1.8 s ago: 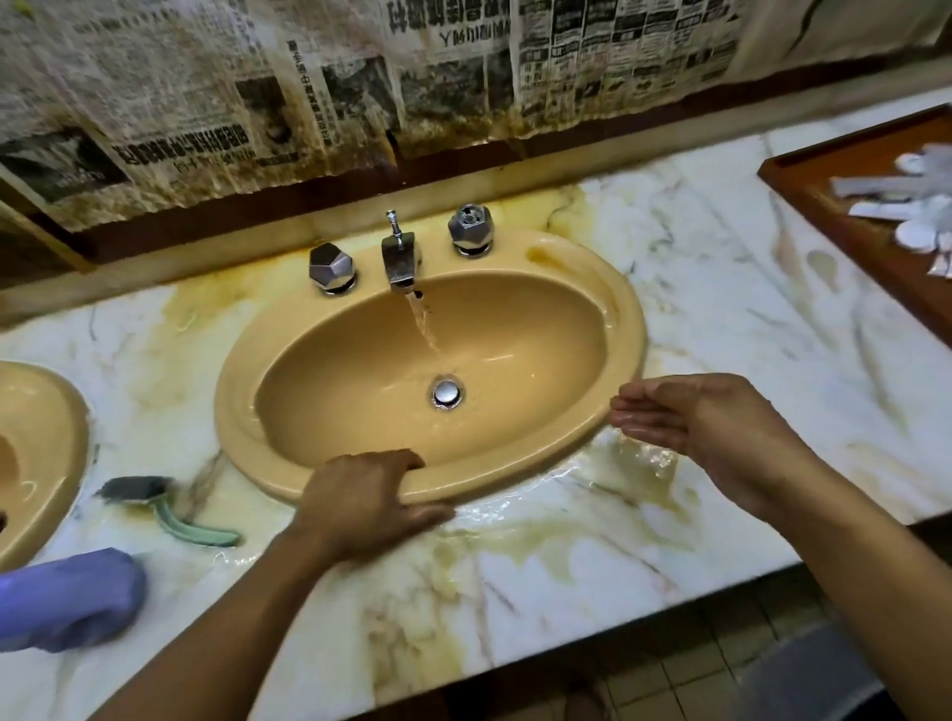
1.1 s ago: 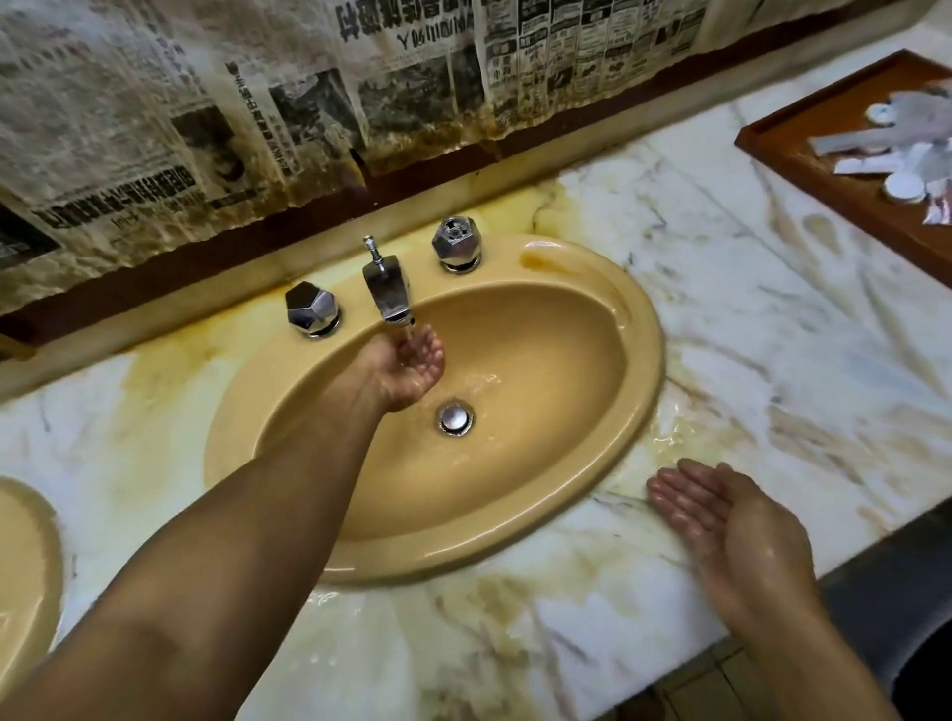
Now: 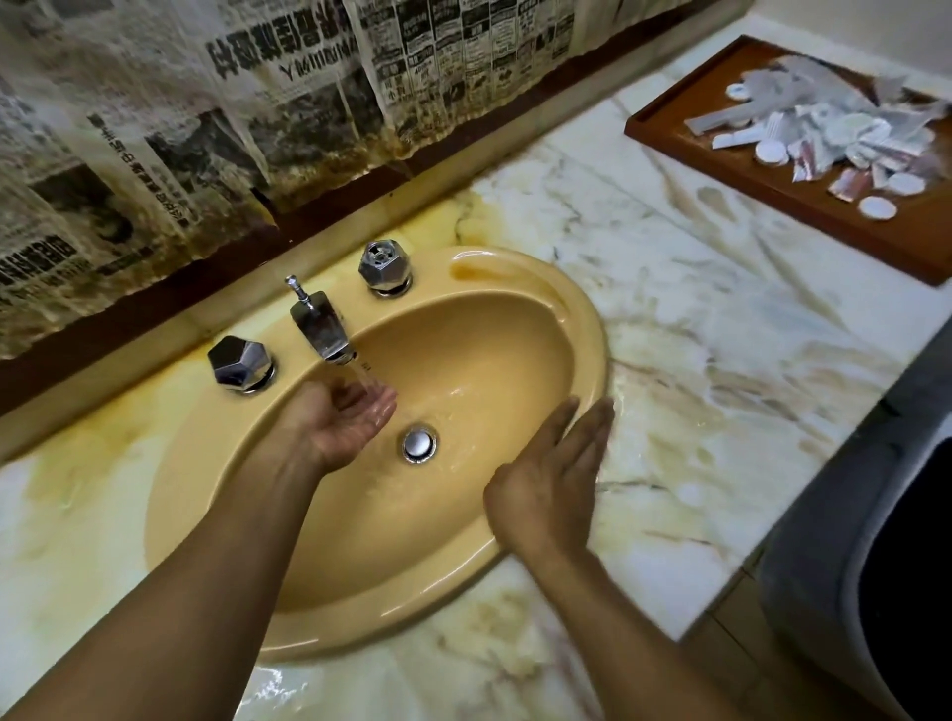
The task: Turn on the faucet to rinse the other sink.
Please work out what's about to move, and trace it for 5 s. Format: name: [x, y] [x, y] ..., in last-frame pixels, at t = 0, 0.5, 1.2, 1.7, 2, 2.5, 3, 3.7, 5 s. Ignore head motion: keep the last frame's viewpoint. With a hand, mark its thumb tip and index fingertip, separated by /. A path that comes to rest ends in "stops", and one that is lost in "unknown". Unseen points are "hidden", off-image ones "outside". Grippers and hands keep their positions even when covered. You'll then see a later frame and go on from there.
left hand: [354, 385]/[378, 383] [352, 366]/[379, 352] [328, 391]/[363, 381] [351, 370]/[369, 350] [360, 364]/[379, 343] [376, 382]/[402, 365] [353, 370]/[371, 348] [369, 390]/[396, 371] [368, 389]/[388, 365]
right hand: [524, 472]/[576, 416] [621, 405]/[625, 376] [538, 467]/[586, 412] [558, 410]/[603, 357] [560, 424]/[612, 369] [525, 306]/[525, 255] [555, 316]/[557, 268] [497, 293]/[504, 232] [447, 250]/[463, 219]

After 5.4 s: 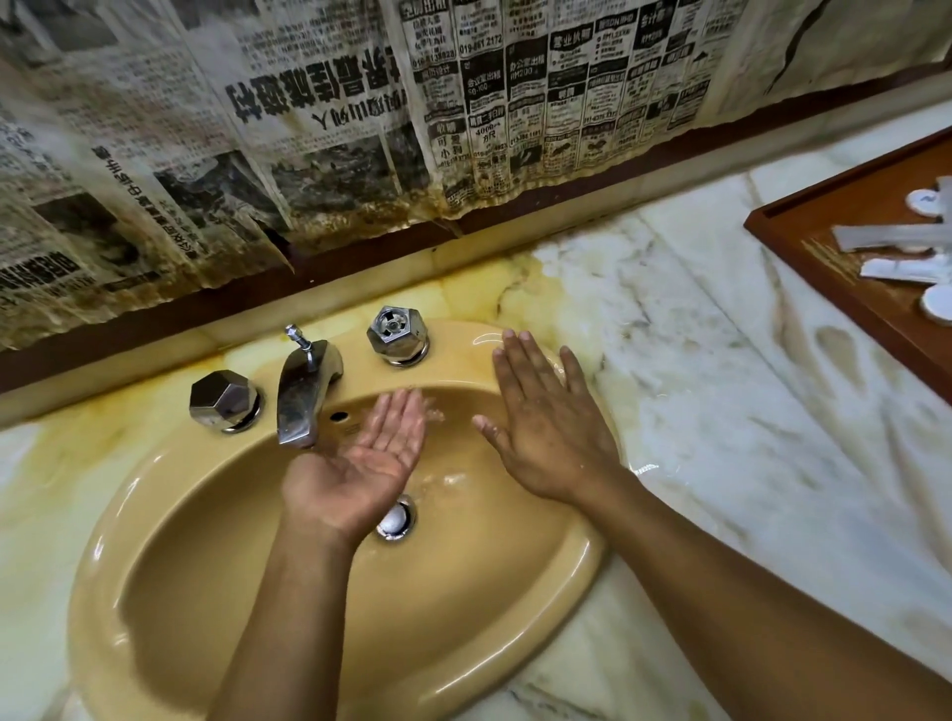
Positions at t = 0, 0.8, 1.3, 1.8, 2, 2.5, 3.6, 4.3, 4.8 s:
green-handled scrub brush: outside outside outside outside outside [79, 641] [368, 453] [345, 473] [61, 633]
left hand: [337, 437]/[397, 407] [281, 450]/[364, 433] [229, 651]/[246, 670] outside/[160, 701] outside outside [343, 492]/[333, 482] [312, 522]/[312, 511] outside
right hand: [479, 409]/[503, 344] [429, 400]/[434, 324] [480, 401]/[523, 328] [493, 550]/[491, 482] [422, 619]/[423, 564] [286, 637]/[268, 623] [366, 424]/[343, 423] [349, 438]/[320, 448] [311, 433]/[292, 436]

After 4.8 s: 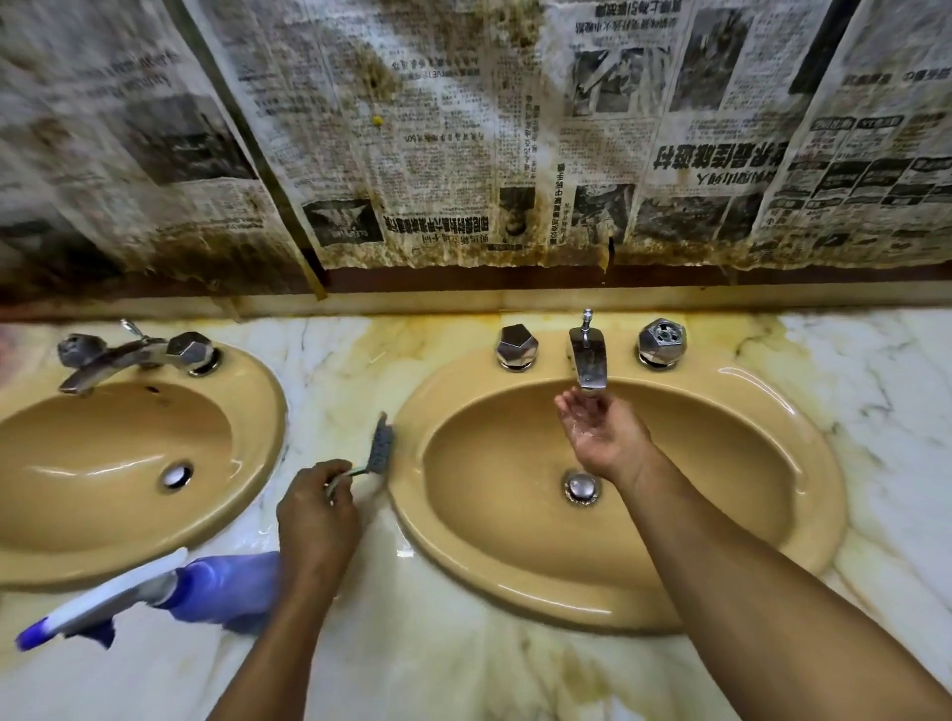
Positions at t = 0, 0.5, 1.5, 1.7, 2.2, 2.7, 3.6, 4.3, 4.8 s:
green-handled scrub brush: [372, 458] [352, 467] [352, 467] [352, 467] [352, 467] [352, 467] [360, 474] [404, 513] [484, 529]
left hand: [339, 484]/[346, 468] [401, 465]/[388, 430] [474, 433]/[469, 361] [474, 431]/[469, 360] [474, 431]/[467, 361] [474, 432]/[459, 368] [350, 519]/[331, 484] [375, 546]/[367, 532] [258, 634]/[175, 616]
right hand: [584, 390]/[570, 388] [637, 387]/[620, 387] [672, 351]/[633, 332] [664, 353]/[628, 329] [645, 343]/[655, 328] [639, 337]/[657, 338] [572, 501]/[575, 464] [400, 576]/[389, 585] [493, 608]/[473, 605]

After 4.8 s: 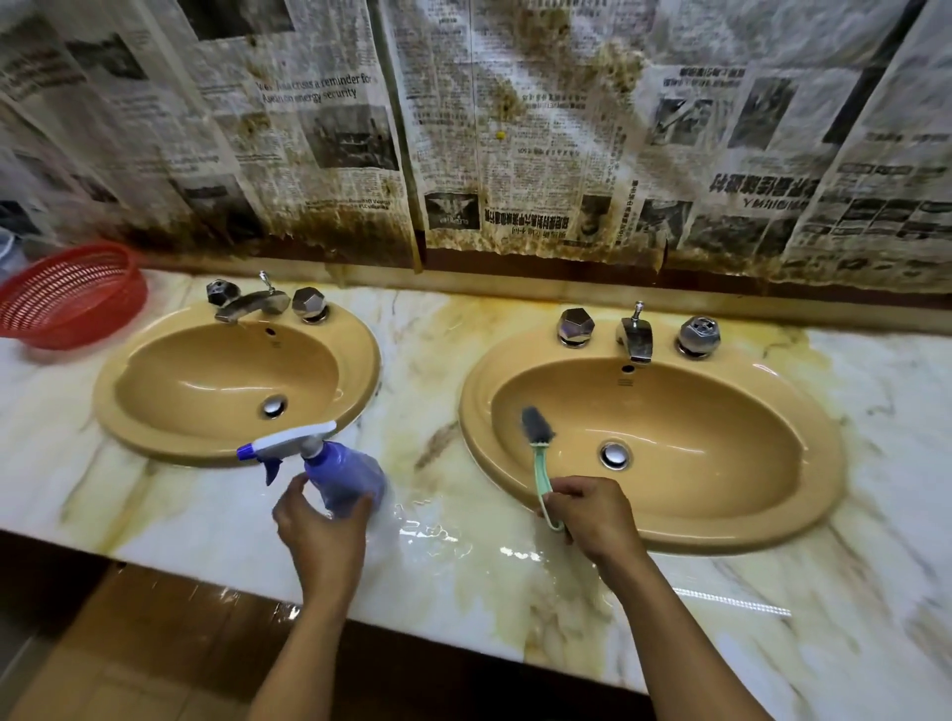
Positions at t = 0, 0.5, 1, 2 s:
green-handled scrub brush: [540, 459] [537, 473] [320, 484] [122, 346]
purple spray bottle: [338, 471] [345, 476] [98, 602] outside
left hand: [374, 496]/[314, 476] [378, 493]/[328, 466] [120, 637]/[82, 595] outside
right hand: [551, 503]/[537, 496] [549, 525]/[533, 521] [295, 546]/[279, 538] [69, 364]/[70, 353]

